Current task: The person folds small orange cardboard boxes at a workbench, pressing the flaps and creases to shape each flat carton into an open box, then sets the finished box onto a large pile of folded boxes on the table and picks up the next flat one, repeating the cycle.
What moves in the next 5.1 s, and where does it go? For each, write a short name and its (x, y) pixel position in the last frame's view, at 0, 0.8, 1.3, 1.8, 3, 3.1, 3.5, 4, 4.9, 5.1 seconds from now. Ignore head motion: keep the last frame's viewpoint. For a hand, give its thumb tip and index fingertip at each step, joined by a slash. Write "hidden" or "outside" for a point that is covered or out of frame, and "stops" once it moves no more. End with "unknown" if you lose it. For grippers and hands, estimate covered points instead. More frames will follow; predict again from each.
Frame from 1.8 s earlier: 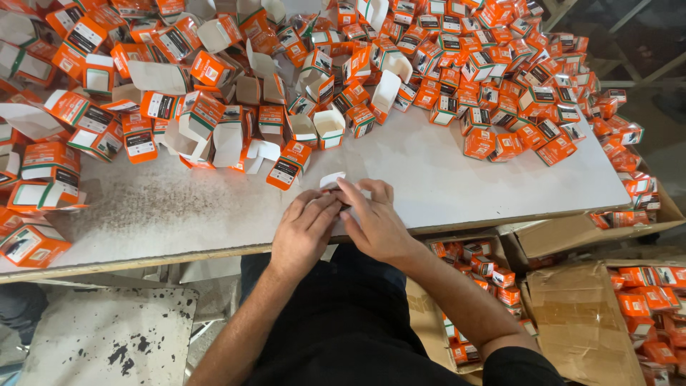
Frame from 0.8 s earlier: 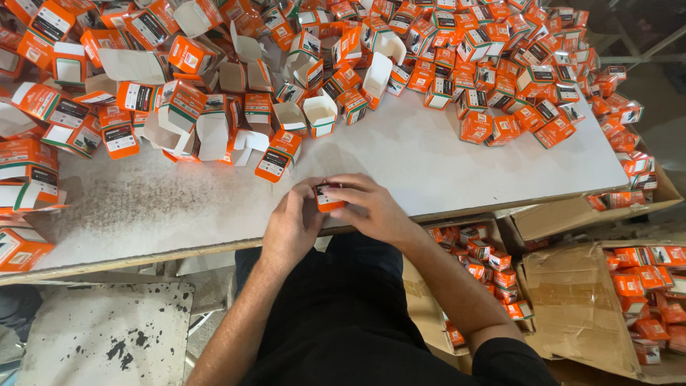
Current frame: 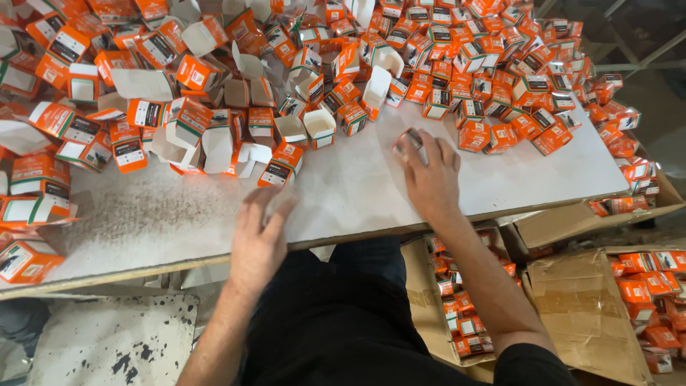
small orange cardboard box: (280, 167) (284, 199) (292, 214) (302, 205) (321, 197) (322, 201) (320, 196) stops
small part in orange plastic packet: hidden (299, 1) (366, 179) (344, 193) (342, 213) (348, 212) (373, 207) (319, 194) (317, 201) hidden
left hand: (281, 221)/(297, 192) (273, 209)/(278, 180) (284, 207)/(282, 183) (292, 197)/(298, 170) (320, 216)/(304, 204) (329, 230)/(306, 212) (326, 220)/(315, 175) (329, 215)/(318, 176) (318, 217)/(305, 193) (318, 221)/(316, 196)
right hand: (399, 168)/(398, 144) outside (386, 162)/(368, 159) (346, 188)/(339, 174) (332, 185)/(333, 172) (331, 186)/(334, 173) (369, 216)/(381, 180) (337, 208)/(317, 190) (337, 208)/(314, 191) (336, 211)/(324, 186)

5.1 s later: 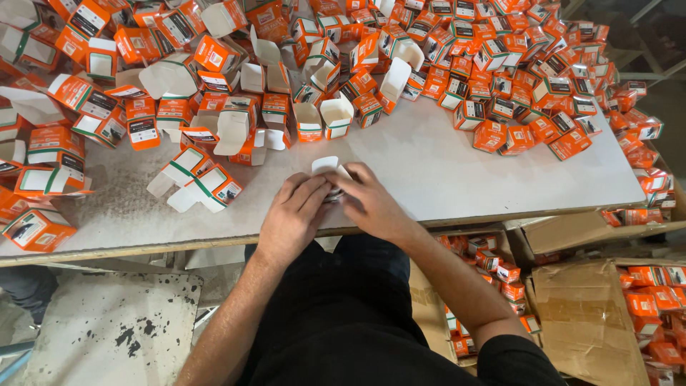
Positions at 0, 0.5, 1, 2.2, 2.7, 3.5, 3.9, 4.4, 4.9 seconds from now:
small orange cardboard box: (337, 117) (337, 117) (337, 117) (337, 117) (337, 117) hidden hidden hidden (306, 151)
left hand: (325, 210)/(325, 185) (327, 209)/(324, 187) (328, 212)/(314, 188) (343, 208)/(319, 158) (312, 209)/(309, 158) (378, 108)/(384, 92) (353, 106)/(370, 87) (341, 99)/(351, 82) (313, 175)/(302, 132)
right hand: (344, 202)/(334, 177) (339, 196)/(341, 170) (335, 203)/(328, 185) (354, 183)/(352, 167) (345, 208)/(326, 190) (352, 54)/(352, 49) (340, 65)/(342, 62) (334, 71)/(326, 55) (350, 66)/(348, 51)

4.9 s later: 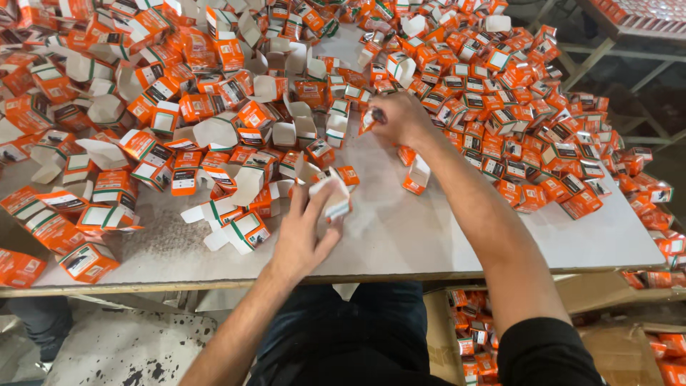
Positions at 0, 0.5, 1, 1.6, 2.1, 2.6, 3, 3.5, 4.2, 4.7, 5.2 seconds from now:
small orange cardboard box: (332, 199) (333, 233) (343, 245) (346, 238) (348, 237) (354, 240) (347, 243) (352, 247) (349, 243) (351, 250) (349, 244)
small part in orange plastic packet: (370, 119) (358, 255) (372, 248) (377, 241) (377, 233) (353, 249) (350, 249) (353, 254) hidden hidden hidden
left hand: (336, 222)/(329, 183) (338, 252)/(325, 225) (352, 265)/(335, 238) (352, 259)/(341, 232) (355, 263)/(345, 220) (353, 266)/(353, 232) (356, 265)/(331, 232) (351, 265)/(345, 244) (350, 265)/(345, 246) (345, 265)/(328, 248) (347, 264)/(345, 253)
right hand: (372, 126)/(371, 114) (364, 260)/(355, 243) (357, 248)/(372, 242) (365, 245)/(376, 228) (383, 251)/(382, 245) (362, 249)/(357, 239) (353, 245)/(350, 239) (355, 244)/(352, 237) (358, 251)/(353, 236) (354, 271)/(350, 248) (356, 264)/(350, 250)

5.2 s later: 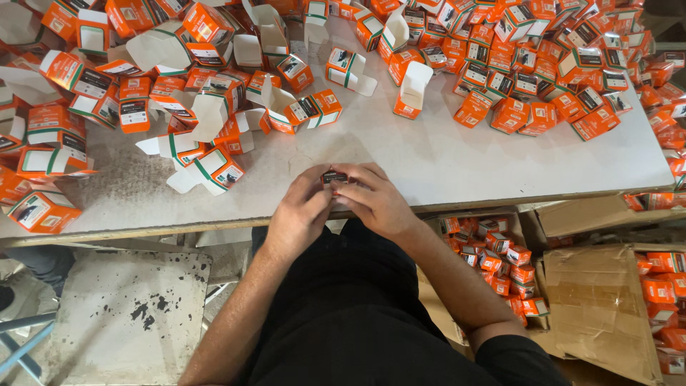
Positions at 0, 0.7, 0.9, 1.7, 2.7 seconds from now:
small orange cardboard box: (334, 180) (455, 109) stops
small orange cardboard box: (412, 90) (412, 90) (412, 90) (412, 90) (340, 191)
small part in orange plastic packet: hidden hidden hidden (460, 160) (373, 192)
left hand: (333, 201)/(330, 190) outside outside (434, 159)/(440, 141) (330, 201)/(326, 186)
right hand: (342, 201)/(334, 187) (421, 170)/(427, 156) (423, 171)/(427, 160) (464, 147)/(465, 137) (348, 188)/(356, 175)

